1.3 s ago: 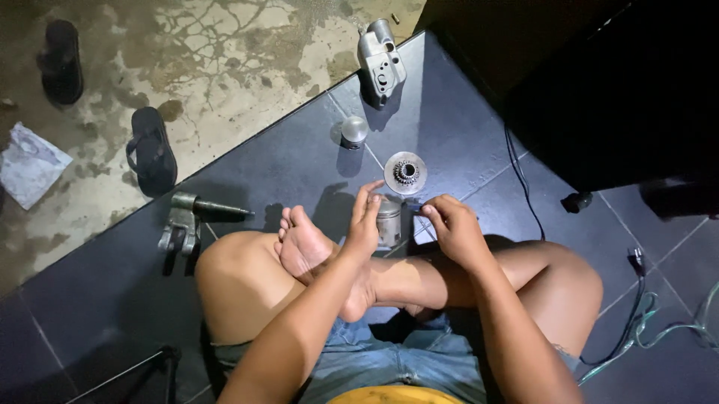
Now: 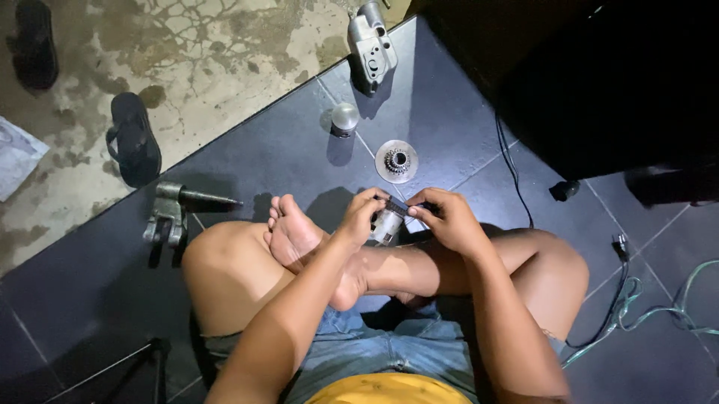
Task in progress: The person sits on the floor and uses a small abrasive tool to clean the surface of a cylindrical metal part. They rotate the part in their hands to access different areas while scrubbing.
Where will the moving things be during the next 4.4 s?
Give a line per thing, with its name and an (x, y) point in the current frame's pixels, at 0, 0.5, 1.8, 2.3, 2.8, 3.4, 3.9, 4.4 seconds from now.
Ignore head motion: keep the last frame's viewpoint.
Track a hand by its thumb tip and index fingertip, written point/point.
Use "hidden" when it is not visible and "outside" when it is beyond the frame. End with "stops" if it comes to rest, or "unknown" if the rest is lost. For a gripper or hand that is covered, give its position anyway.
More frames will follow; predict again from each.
left hand: (382, 203)/(390, 205) (376, 201)/(391, 200) (371, 196)/(387, 196) (375, 196)/(383, 191) (384, 195)/(389, 193) (383, 196)/(383, 178) (379, 194)/(384, 175) (373, 190)/(384, 183)

